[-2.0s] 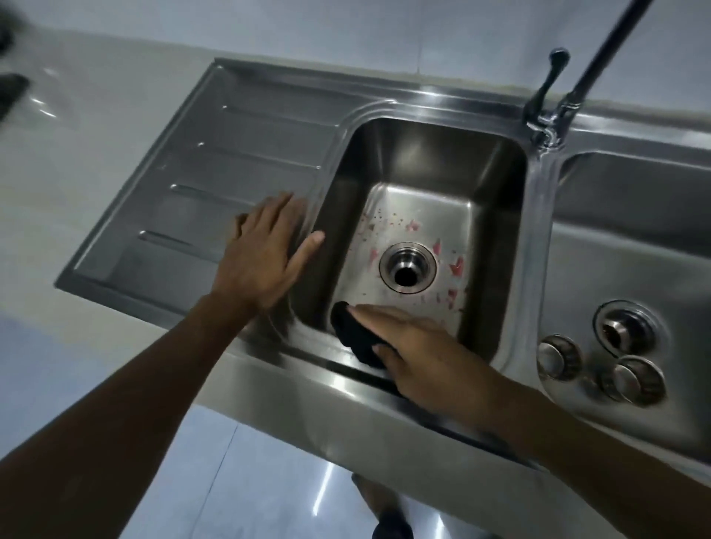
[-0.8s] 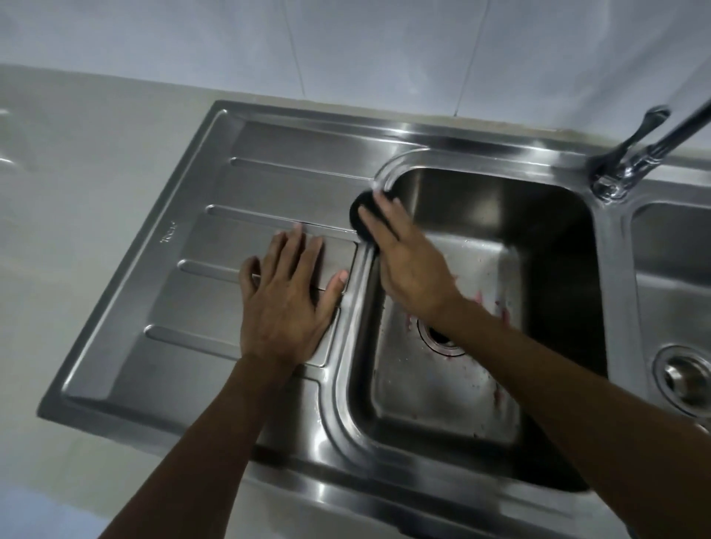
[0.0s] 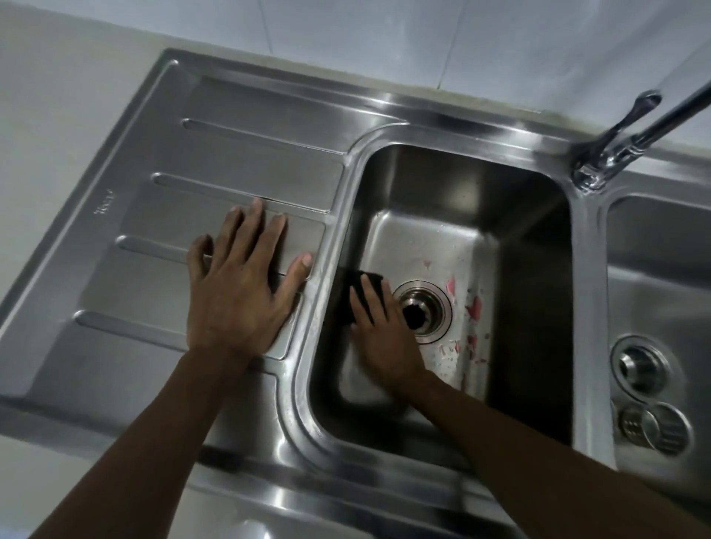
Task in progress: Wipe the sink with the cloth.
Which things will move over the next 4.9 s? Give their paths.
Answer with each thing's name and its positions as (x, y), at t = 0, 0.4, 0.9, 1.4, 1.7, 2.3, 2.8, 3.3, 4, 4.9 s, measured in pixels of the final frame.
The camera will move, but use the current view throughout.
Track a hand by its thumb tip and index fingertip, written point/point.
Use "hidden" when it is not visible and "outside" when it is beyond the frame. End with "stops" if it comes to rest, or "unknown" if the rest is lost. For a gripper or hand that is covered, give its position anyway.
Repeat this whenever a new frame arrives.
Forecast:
black cloth: (364, 296) (421, 244) (427, 263) (386, 324) (453, 280) (370, 379) (355, 339) (467, 342) (371, 297) (341, 385)
left hand: (300, 254)/(274, 217) (292, 252)/(273, 218) (288, 250)/(273, 218) (287, 251)/(272, 219) (286, 251)/(272, 220) (285, 250)/(270, 218) (287, 250)/(272, 220) (295, 254)/(272, 219) (300, 255)/(273, 218) (299, 261)/(269, 217)
right hand: (355, 322)/(356, 287) (405, 266)/(416, 239) (410, 286)/(420, 257) (405, 354)/(379, 317) (436, 314)/(452, 267) (401, 404)/(368, 385) (367, 399)/(347, 346) (468, 366)/(455, 306) (360, 323)/(366, 280) (366, 414)/(337, 401)

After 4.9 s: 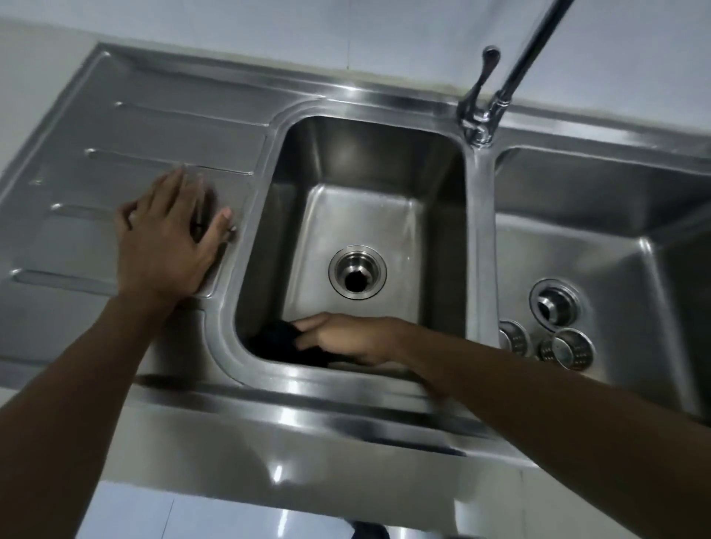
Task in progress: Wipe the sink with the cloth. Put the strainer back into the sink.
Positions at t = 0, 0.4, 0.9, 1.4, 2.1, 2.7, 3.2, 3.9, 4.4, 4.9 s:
black cloth: (287, 342) (389, 296) outside outside outside outside outside outside outside hidden
round metal sink strainer: (571, 349) (571, 349) (571, 349) (571, 349) (571, 349) (567, 335) (561, 310) (554, 310) stops
left hand: (222, 212)/(195, 177) (375, 237)/(339, 198) outside outside (596, 345)/(582, 278) (581, 351)/(564, 308) (579, 325)/(570, 276) (571, 327)/(560, 275) (550, 323)/(549, 272) (505, 358)/(497, 309)
right hand: (300, 352)/(275, 346) (444, 304)/(407, 288) outside outside (643, 369)/(643, 317) (583, 352)/(585, 310) (576, 328)/(583, 287) (574, 330)/(574, 287) (570, 334)/(571, 287) (527, 374)/(516, 316)

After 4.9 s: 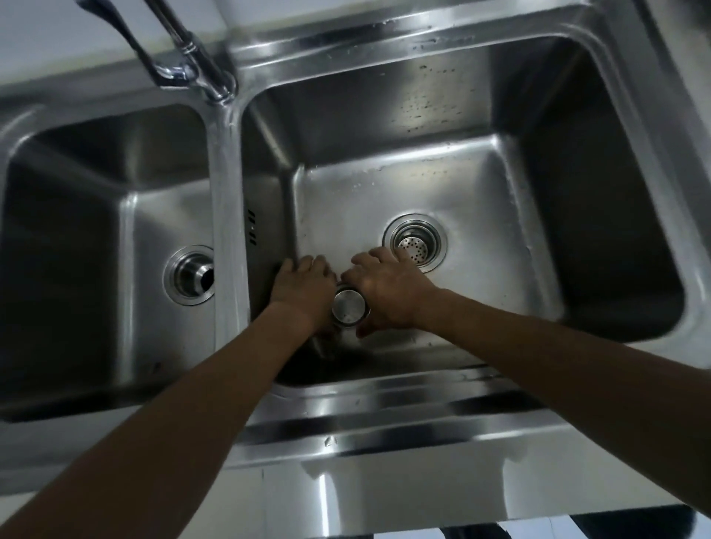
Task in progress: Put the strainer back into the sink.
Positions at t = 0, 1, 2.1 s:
round metal sink strainer: (349, 306) (217, 206) (170, 279)
left hand: (340, 323)/(333, 271) (256, 242)/(204, 160) (185, 298)/(170, 255)
right hand: (360, 336)/(350, 274) (239, 255)/(228, 153) (177, 298)/(185, 251)

